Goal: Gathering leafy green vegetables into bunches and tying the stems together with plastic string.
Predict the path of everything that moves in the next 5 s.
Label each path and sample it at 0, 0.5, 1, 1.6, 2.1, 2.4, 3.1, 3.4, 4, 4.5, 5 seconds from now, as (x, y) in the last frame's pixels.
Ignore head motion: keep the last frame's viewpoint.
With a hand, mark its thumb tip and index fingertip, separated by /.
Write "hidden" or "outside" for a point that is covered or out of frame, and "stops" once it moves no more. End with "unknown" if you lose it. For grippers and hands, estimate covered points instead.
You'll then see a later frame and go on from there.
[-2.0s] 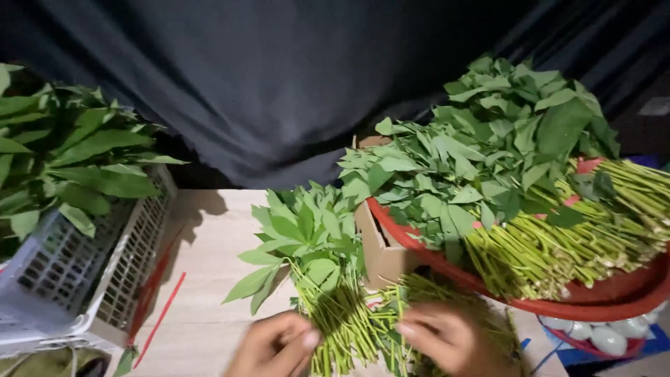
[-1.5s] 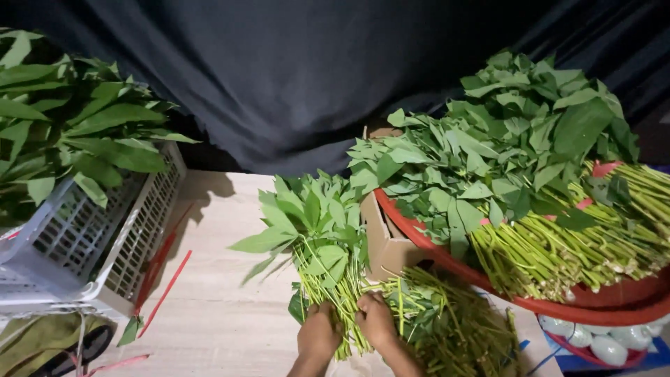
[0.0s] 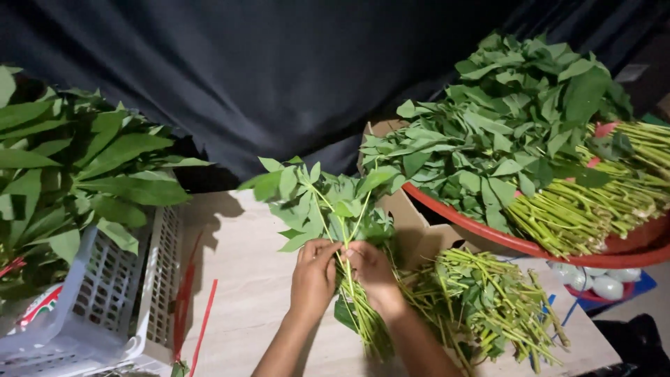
leafy cassava stalk: (347, 247) (336, 249) (333, 244) (329, 238) (325, 242) (325, 243) (331, 246) (342, 249) (461, 269) (488, 267) hidden
bunch of plucked cassava leaves: hidden hidden (267, 331) (243, 307) (296, 327) (233, 298) (299, 307) (318, 306) (318, 302) (302, 297) (290, 305)
left hand: (328, 261)/(341, 242) (337, 267)/(331, 265) (331, 263)/(327, 264) (328, 247)/(324, 240) (306, 238)/(310, 239) (309, 246)/(313, 230) (312, 231)/(315, 227) (283, 219)/(288, 215) (300, 212)/(312, 219) (290, 214)/(304, 225) (278, 224)/(292, 223)
right hand: (349, 250)/(342, 256) (337, 246)/(335, 245) (329, 238)/(330, 236) (329, 246)/(333, 243) (327, 248)/(330, 245) (329, 249)/(329, 247) (331, 247)/(329, 244) (343, 251)/(340, 250) (453, 268)/(454, 256) (485, 269)/(491, 269) (404, 293)/(408, 304)

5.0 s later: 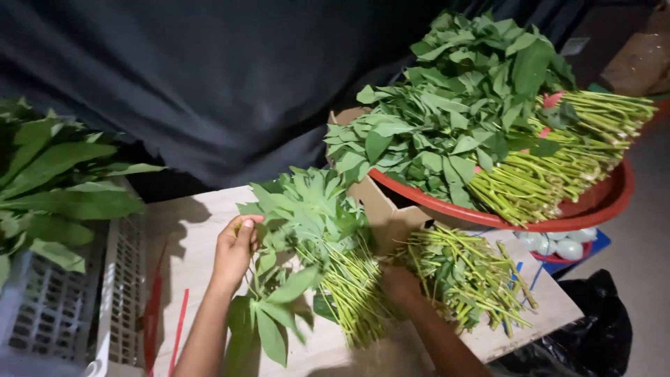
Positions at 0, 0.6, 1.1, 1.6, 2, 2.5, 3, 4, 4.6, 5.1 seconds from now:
leafy cassava stalk: hidden (335, 226) (308, 216) (312, 214) (308, 215) (307, 221) (315, 222) (307, 231) (302, 235) (300, 236)
bunch of plucked cassava leaves: (266, 304) (271, 326) (221, 308) (265, 328) (252, 321) (219, 291) (246, 323) (244, 315) (235, 303) (238, 312)
left hand: (247, 223)/(261, 221) (299, 240)/(299, 230) (312, 247)/(311, 238) (309, 246)/(312, 245) (306, 241)/(301, 231) (302, 240)/(299, 240) (313, 248)/(307, 256) (305, 243)/(297, 252) (295, 234)/(291, 241) (289, 237)/(277, 231)
right hand: (383, 278)/(388, 288) (345, 240)/(336, 229) (305, 224)/(306, 210) (312, 223)/(311, 217) (308, 225)/(310, 217) (315, 232)/(310, 223) (316, 226)/(315, 222) (311, 237)/(311, 230) (304, 242)/(307, 235) (301, 242)/(304, 236)

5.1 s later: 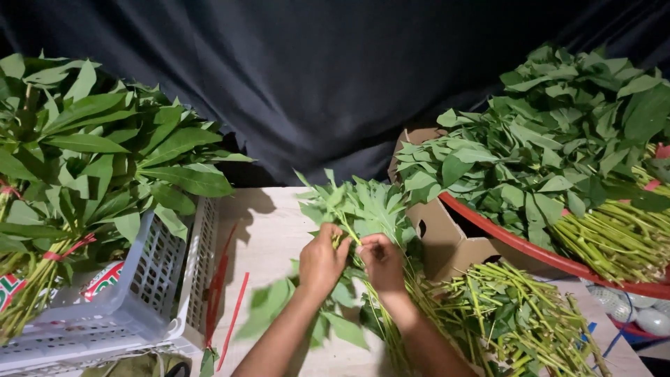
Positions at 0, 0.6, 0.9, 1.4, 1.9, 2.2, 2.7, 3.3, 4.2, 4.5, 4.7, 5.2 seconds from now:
leafy cassava stalk: (359, 244) (359, 247) (362, 256) (385, 264) (418, 278) (466, 281) (520, 286) hidden hidden hidden hidden hidden
bunch of plucked cassava leaves: (293, 304) (315, 306) (340, 304) (323, 292) (332, 297) (342, 298) (345, 298) (316, 295) (296, 291) (282, 299) (290, 308) (286, 311)
left hand: (350, 243)/(340, 235) (345, 240)/(350, 238) (330, 228)/(336, 224) (311, 206)/(325, 220) (328, 210)/(341, 208) (342, 215)/(353, 215) (327, 201)/(332, 230) (294, 202)/(308, 207) (380, 269)/(386, 255) (372, 271)/(371, 268) (374, 259)/(371, 261) (366, 264)/(367, 265)
right hand: (358, 250)/(361, 244) (358, 249)/(357, 242) (358, 248)/(356, 242) (385, 252)/(381, 248) (421, 269)/(420, 268) (482, 276)/(477, 277) (533, 277)/(534, 281) (431, 286)/(439, 293) (385, 253)/(385, 238) (382, 251)/(381, 234) (379, 250)/(381, 233) (374, 249)/(378, 230)

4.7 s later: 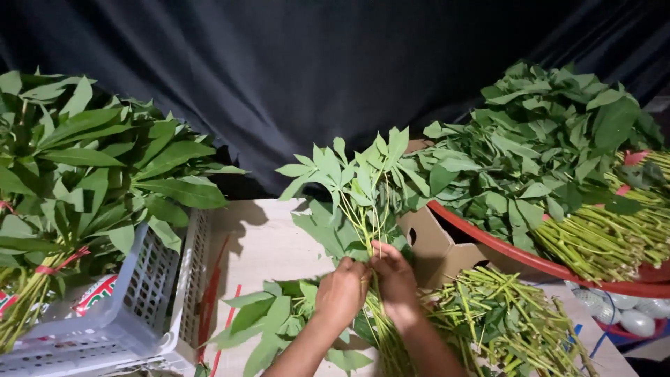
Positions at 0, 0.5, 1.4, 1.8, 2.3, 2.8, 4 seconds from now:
leafy cassava stalk: (370, 249) (365, 248) (359, 265) (357, 264) (356, 266) (361, 260) (369, 257)
bunch of plucked cassava leaves: (283, 320) (279, 324) (275, 326) (274, 330) (321, 347) (306, 342) (287, 342)
left hand: (366, 269)/(362, 272) (358, 274)/(359, 275) (354, 286)/(356, 283) (349, 284)/(356, 284) (355, 286)/(350, 275) (355, 276)/(353, 284) (360, 295)/(361, 310)
right hand: (370, 260)/(372, 244) (366, 259)/(369, 240) (359, 265)/(351, 275) (357, 272)/(349, 268) (356, 269)/(351, 269) (361, 271)/(354, 269) (365, 265)/(364, 263)

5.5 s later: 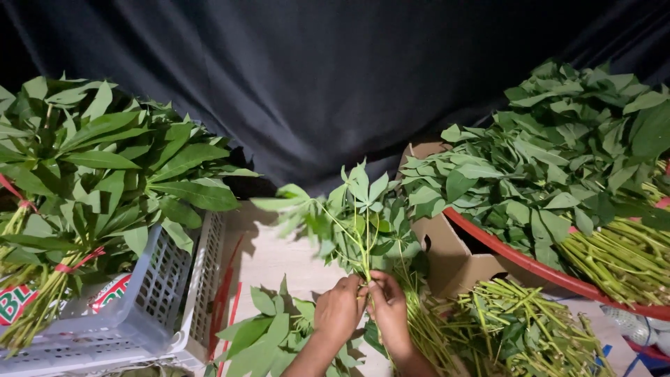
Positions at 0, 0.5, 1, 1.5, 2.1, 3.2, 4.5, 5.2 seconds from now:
left hand: (367, 287)/(358, 285) (369, 288)/(366, 291) (352, 280)/(356, 264) (361, 277)/(358, 266) (354, 279)/(353, 288) (347, 267)/(348, 273) (356, 273)/(351, 267) (349, 265)/(349, 276)
right hand: (371, 283)/(370, 274) (371, 277)/(374, 268) (369, 282)/(365, 280) (368, 283)/(363, 273) (362, 285)/(361, 273) (360, 289)/(358, 272) (362, 293)/(364, 269) (365, 283)/(362, 263)

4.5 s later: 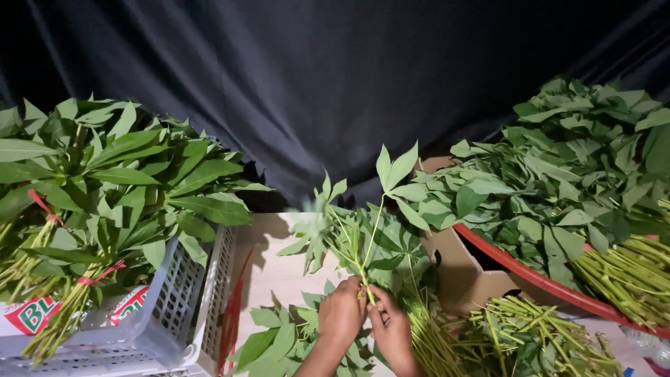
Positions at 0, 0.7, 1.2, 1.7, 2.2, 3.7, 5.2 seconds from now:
leafy cassava stalk: (364, 281) (369, 280) (365, 281) (373, 291) (376, 293) (382, 289) (389, 293)
bunch of plucked cassava leaves: (293, 335) (300, 343) (297, 335) (279, 304) (285, 307) (329, 323) (366, 321)
left hand: (365, 288)/(359, 282) (358, 280)/(358, 291) (357, 279)/(360, 269) (342, 287)/(371, 266) (343, 286)/(366, 266) (354, 268)/(364, 264) (337, 248)/(349, 260)
right hand: (371, 309)/(373, 285) (373, 298)/(371, 279) (380, 304)/(369, 287) (388, 309)/(381, 289) (383, 304)/(376, 282) (370, 296)/(379, 270) (386, 295)/(384, 279)

